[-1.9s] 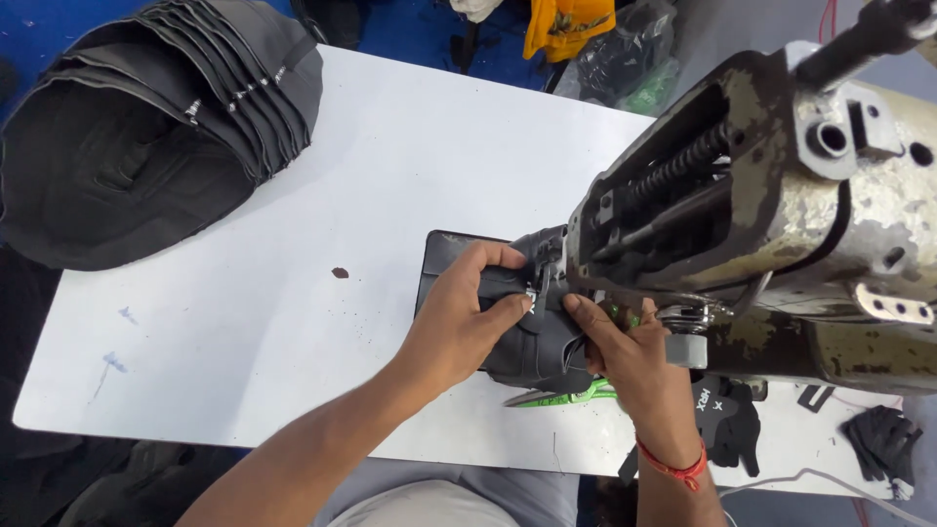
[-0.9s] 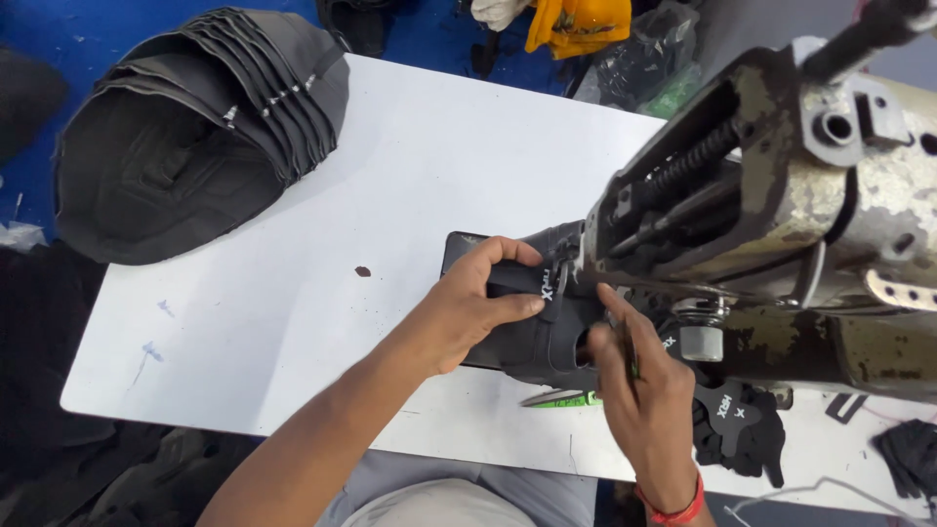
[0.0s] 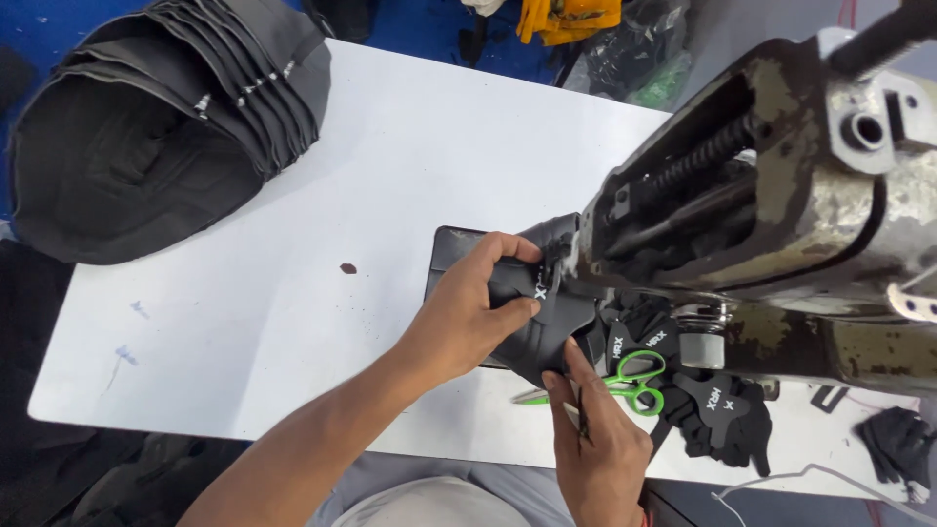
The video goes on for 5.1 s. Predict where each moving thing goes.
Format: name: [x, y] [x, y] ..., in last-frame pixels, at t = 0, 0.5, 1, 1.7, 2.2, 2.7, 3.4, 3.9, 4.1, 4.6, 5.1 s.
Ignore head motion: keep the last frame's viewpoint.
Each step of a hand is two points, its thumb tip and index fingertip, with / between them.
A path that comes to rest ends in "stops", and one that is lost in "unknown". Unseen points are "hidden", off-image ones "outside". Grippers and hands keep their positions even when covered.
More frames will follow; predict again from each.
black shoe upper with HRX logo: [542, 315] [538, 288] [537, 268] [523, 266] [508, 295] [521, 306] [525, 310] [523, 302] [521, 301] [529, 291] [535, 275]
small metal thread snips: [581, 410] [588, 378] [584, 360] [600, 354] [575, 376] [578, 379] [575, 372] [580, 353] [581, 348] [588, 322] [590, 345]
left hand: [535, 309]/[533, 262] [530, 284]/[527, 238] [528, 281]/[528, 230] [503, 241]/[499, 228] [432, 281]/[446, 263] [514, 291]/[507, 242] [514, 308]/[523, 253] [513, 320]/[518, 271] [516, 321]/[515, 261] [519, 306]/[510, 250] [537, 268]/[548, 234]
right hand: [551, 383]/[573, 345] [561, 352]/[577, 313] [560, 338]/[579, 285] [570, 338]/[580, 286] [570, 356]/[566, 312] [567, 359]/[563, 314] [578, 347]/[563, 309] [589, 323]/[568, 291] [587, 323]/[568, 288] [589, 304]/[571, 275] [603, 312]/[593, 290]

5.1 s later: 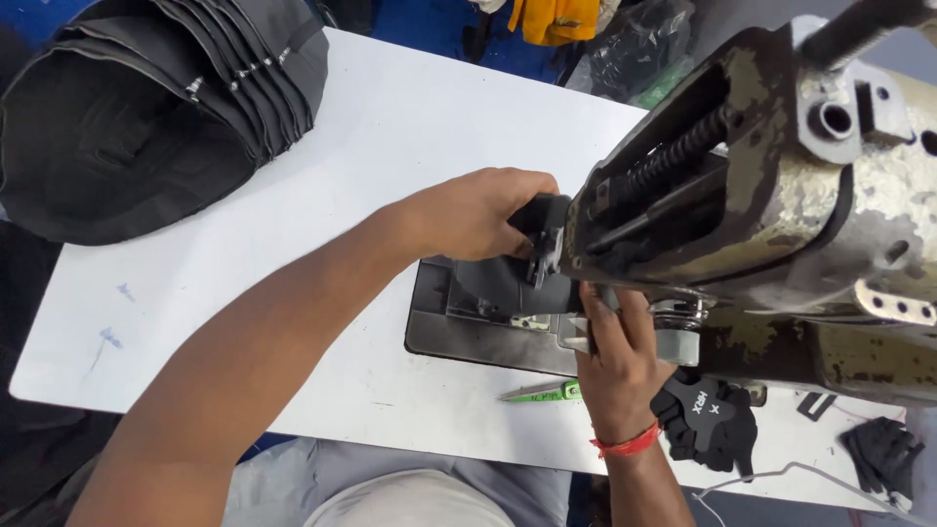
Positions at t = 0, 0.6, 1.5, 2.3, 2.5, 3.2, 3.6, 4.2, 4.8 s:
black shoe upper with HRX logo: [530, 263] [555, 217] [516, 235] [526, 235] stops
small metal thread snips: [583, 334] [583, 308] [503, 444] [503, 445] [504, 445] [508, 441] [511, 439] [573, 423] [625, 408]
left hand: [533, 255]/[545, 222] [545, 226]/[566, 190] [515, 164]/[514, 212] [525, 179]/[513, 210] [412, 196]/[442, 186] [467, 444]/[450, 444] [473, 437]/[453, 440] [484, 440]/[463, 444] [493, 443]/[472, 445]
right hand: [597, 302]/[587, 279] [595, 313]/[593, 278] [500, 444]/[498, 409] [503, 447]/[498, 411] [504, 450]/[498, 412] [505, 448]/[504, 411] [506, 441]/[505, 407] [559, 408]/[558, 387] [665, 257]/[673, 257]

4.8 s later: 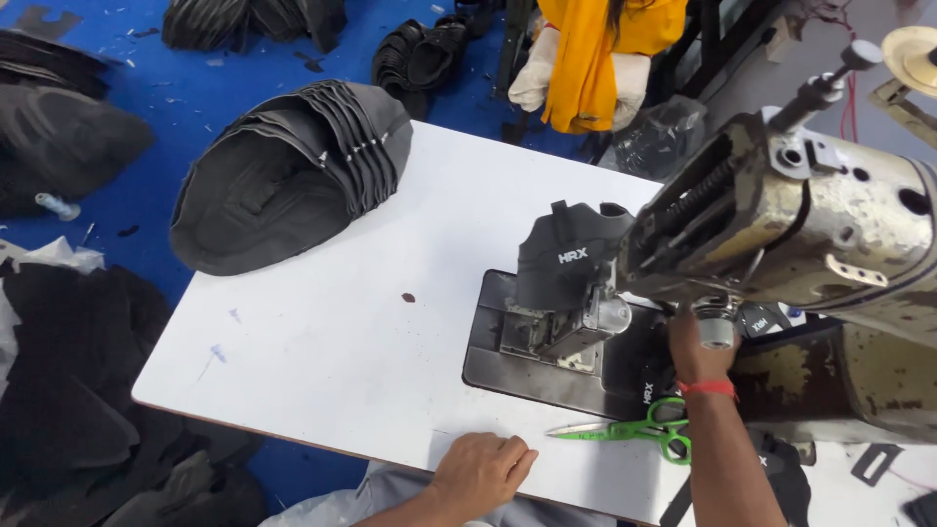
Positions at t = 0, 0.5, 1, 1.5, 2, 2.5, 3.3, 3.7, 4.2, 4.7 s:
black shoe upper: [261, 199] [263, 210] [244, 280] [365, 339] [563, 473] [572, 453] [601, 446] [591, 445] [595, 449] [605, 448]
black HRX heel patch: hidden [650, 409] [639, 417] [634, 417] [697, 476] [697, 505] [648, 427] [622, 432] [618, 427] [608, 417]
small metal thread snips: [653, 432] [693, 420] [685, 436] [668, 445] [750, 493] [732, 504] [735, 447] [681, 488] [669, 474] [715, 447]
left hand: [533, 459]/[514, 461] [221, 215]/[132, 204] [184, 301]/[157, 294] [437, 422]/[408, 379] [497, 446]/[505, 433] [528, 517]/[546, 496] [601, 445]/[591, 392] [599, 430]/[596, 397] [605, 428]/[597, 400] [603, 410]/[589, 392]
right hand: [680, 304]/[687, 304] [657, 412]/[669, 393] [646, 427]/[640, 419] [636, 440]/[633, 434] [690, 469]/[685, 463] [684, 504]/[680, 496] [685, 433]/[699, 430] [627, 465]/[639, 449] [615, 448]/[633, 445] [672, 412]/[676, 394]

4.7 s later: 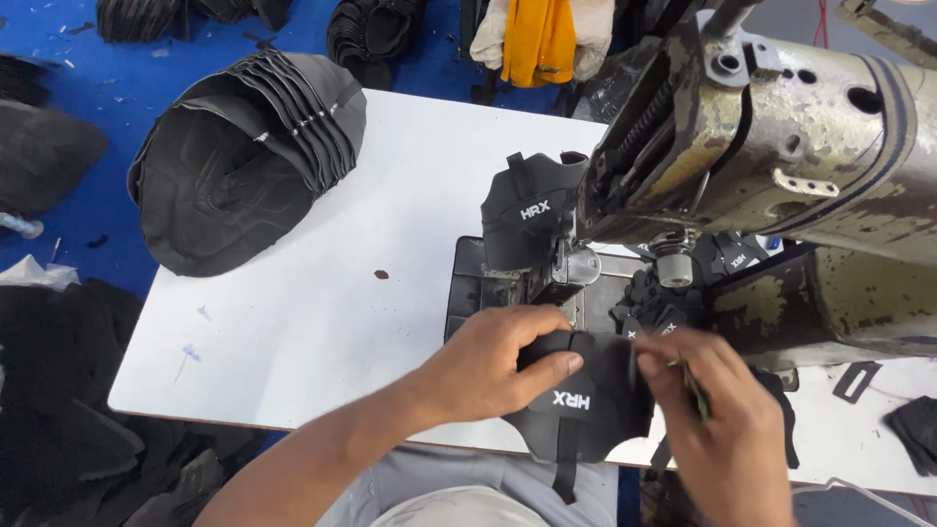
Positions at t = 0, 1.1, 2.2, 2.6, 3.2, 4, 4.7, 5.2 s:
black shoe upper: [577, 403] [567, 405] [553, 330] [549, 310] [550, 307] [548, 298] [538, 296] [534, 288]
black HRX heel patch: [583, 372] [575, 373] [554, 299] [547, 285] [546, 284] [541, 277] [539, 260] [531, 259]
small metal thread snips: [693, 389] [647, 365] [622, 279] hidden hidden hidden hidden hidden
left hand: [576, 365]/[563, 348] [572, 366]/[560, 357] [542, 284]/[530, 291] [535, 259]/[533, 261] [537, 268]/[530, 267] [527, 279]/[532, 279] [532, 247]/[546, 239] [536, 266]/[523, 221]
right hand: [648, 359]/[651, 340] [582, 383]/[628, 355] [565, 315]/[611, 267] [588, 306]/[564, 285] [595, 300]/[563, 282] [584, 292]/[576, 269] [569, 293]/[581, 266] [611, 299]/[559, 267]

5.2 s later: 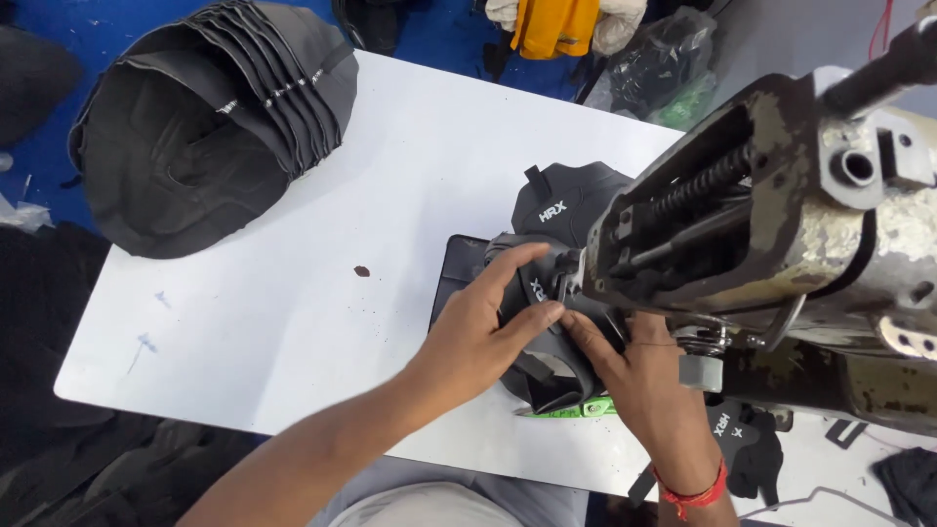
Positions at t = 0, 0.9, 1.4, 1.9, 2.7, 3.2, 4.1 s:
black shoe upper with HRX logo: [564, 202] [564, 202] [564, 202] [564, 202] [564, 202] [564, 202] [407, 171]
black shoe upper: [545, 325] [561, 318] [563, 301] [546, 288] [548, 286] [521, 314] [515, 345]
black HRX heel patch: [545, 290] [557, 268] [553, 263] [540, 267] [544, 271] [528, 285] hidden
left hand: [553, 314]/[543, 251] [553, 287]/[556, 235] [556, 280]/[536, 233] [544, 290]/[517, 239] [537, 309]/[531, 261] [512, 267]/[487, 290] [433, 270]/[394, 251]
right hand: [629, 339]/[575, 297] [590, 316]/[623, 306] [631, 288]/[606, 262] [638, 279]/[624, 255] [678, 300]/[679, 283] [690, 291]/[693, 278] [494, 315]/[538, 303]

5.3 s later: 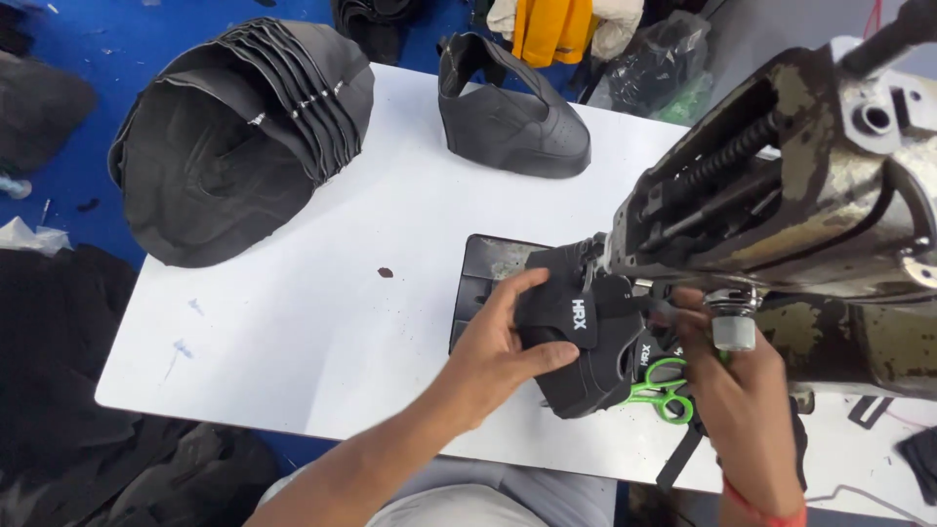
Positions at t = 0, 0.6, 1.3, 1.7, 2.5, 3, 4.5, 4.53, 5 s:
black shoe upper: [583, 334] [562, 329] [561, 331] [561, 330] [564, 325] [565, 328] [558, 310] stops
black HRX heel patch: [559, 312] [543, 310] [545, 301] [547, 306] [547, 307] [547, 306] [543, 282] stops
small metal thread snips: [694, 322] [668, 308] [647, 312] [646, 313] [681, 316] [664, 312] [647, 309] stops
left hand: [571, 347]/[541, 275] [559, 331]/[550, 292] [562, 314]/[544, 300] [547, 316]/[546, 295] [561, 310]/[548, 292] [566, 306]/[551, 292] [563, 296]/[552, 268] [564, 295]/[552, 267] [563, 287]/[546, 256]
right hand: [688, 330]/[677, 301] [627, 314]/[610, 316] [601, 313]/[614, 323] [600, 309]/[614, 326] [642, 298]/[626, 297] [615, 315]/[606, 306] [598, 304]/[601, 292] [598, 300]/[600, 296] [600, 297]/[600, 307]

